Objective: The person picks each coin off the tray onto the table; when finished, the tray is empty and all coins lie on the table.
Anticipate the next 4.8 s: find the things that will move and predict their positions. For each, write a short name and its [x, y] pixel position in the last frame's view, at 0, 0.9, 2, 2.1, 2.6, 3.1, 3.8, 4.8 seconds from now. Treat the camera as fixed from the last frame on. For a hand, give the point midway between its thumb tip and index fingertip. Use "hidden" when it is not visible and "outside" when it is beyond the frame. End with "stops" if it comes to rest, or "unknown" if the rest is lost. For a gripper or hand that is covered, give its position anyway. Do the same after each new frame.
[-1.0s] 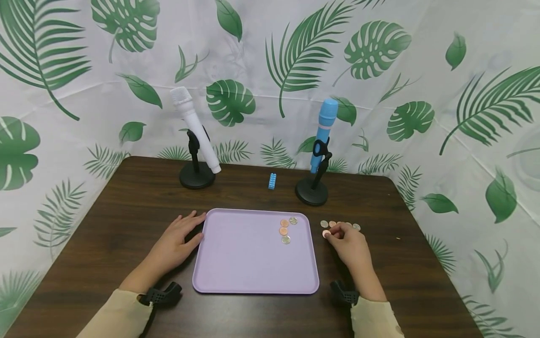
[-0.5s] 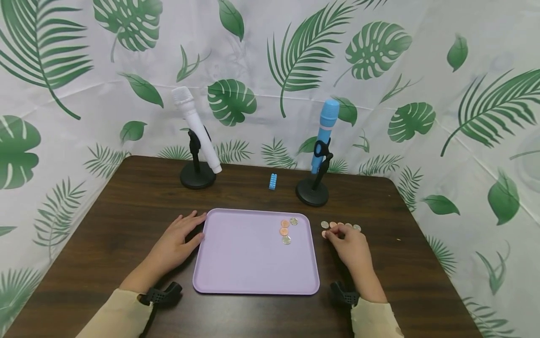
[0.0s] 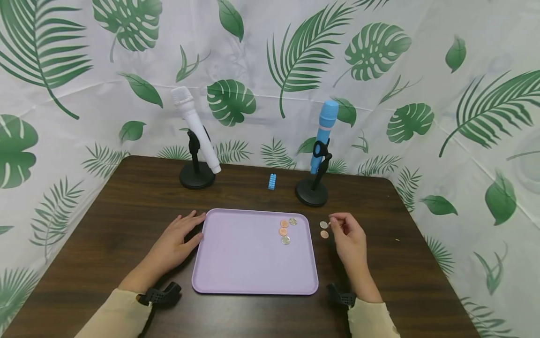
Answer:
silver coin: [292, 222] [292, 223] [293, 236] [292, 238] [293, 244] [294, 247] hidden [334, 237]
right hand: [332, 218] [294, 229] [295, 239] [296, 241] [295, 246] [297, 248] [338, 225] [340, 236]

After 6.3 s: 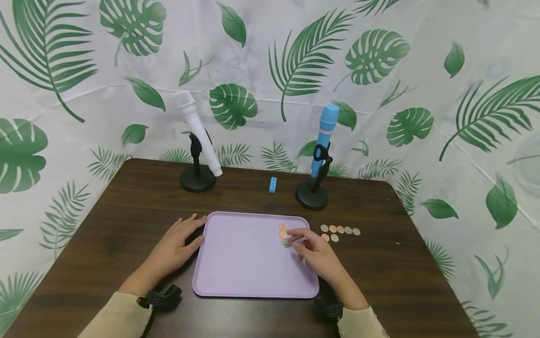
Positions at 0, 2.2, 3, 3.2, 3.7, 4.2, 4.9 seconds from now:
silver coin: [286, 243] hidden [332, 224] [341, 224] [348, 230] [345, 239] [342, 238]
right hand: [294, 238] [296, 259] [337, 226] [346, 225] [353, 231] [354, 241] [351, 238]

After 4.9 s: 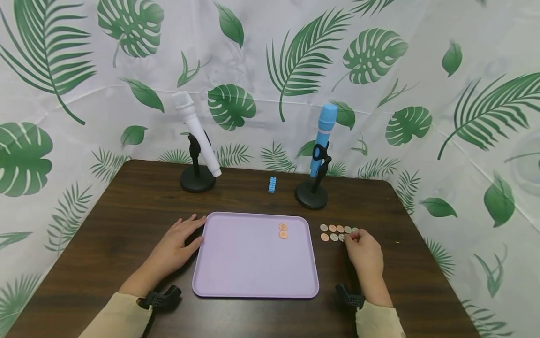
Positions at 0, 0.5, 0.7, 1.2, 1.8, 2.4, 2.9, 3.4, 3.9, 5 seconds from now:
copper coin: [284, 235] [284, 235] [284, 235] [284, 235] [280, 242] [279, 255] [282, 259] [281, 257] [283, 262] [343, 229]
right hand: [350, 238] [341, 228] [323, 226] [297, 228] [285, 241] [282, 256] [282, 261] [283, 259] [285, 263] [346, 229]

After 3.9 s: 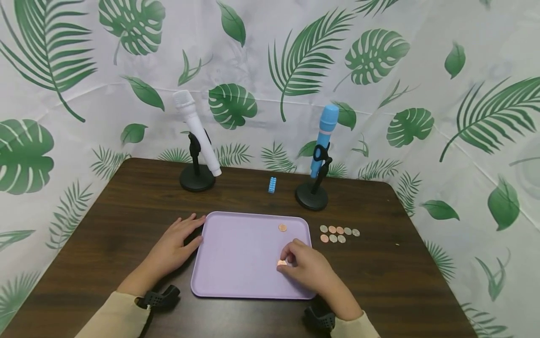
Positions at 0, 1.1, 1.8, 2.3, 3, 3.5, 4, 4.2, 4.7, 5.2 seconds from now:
copper coin: [282, 263] [343, 230] [349, 239] stops
copper coin: [283, 228] [283, 228] [283, 228] [283, 228] [283, 228] [283, 228] [283, 228] [283, 228] [283, 228] [275, 245]
right hand: [284, 264] [346, 230] [355, 238] [354, 239] [353, 240] [352, 240] [344, 228] [317, 224] [287, 236] [281, 246]

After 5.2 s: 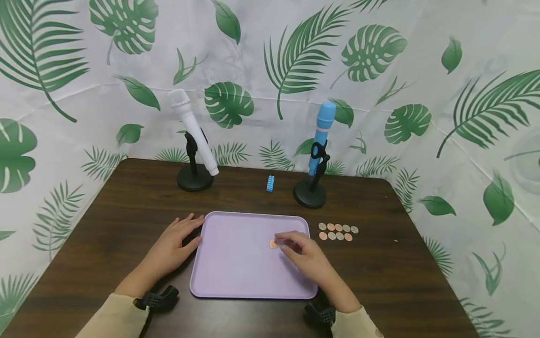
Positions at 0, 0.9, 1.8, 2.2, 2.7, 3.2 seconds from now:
copper coin: [273, 244] [279, 259] [288, 250] [338, 226] [363, 235] hidden
right hand: [279, 244] [279, 259] [288, 252] [341, 228] [367, 236] unknown

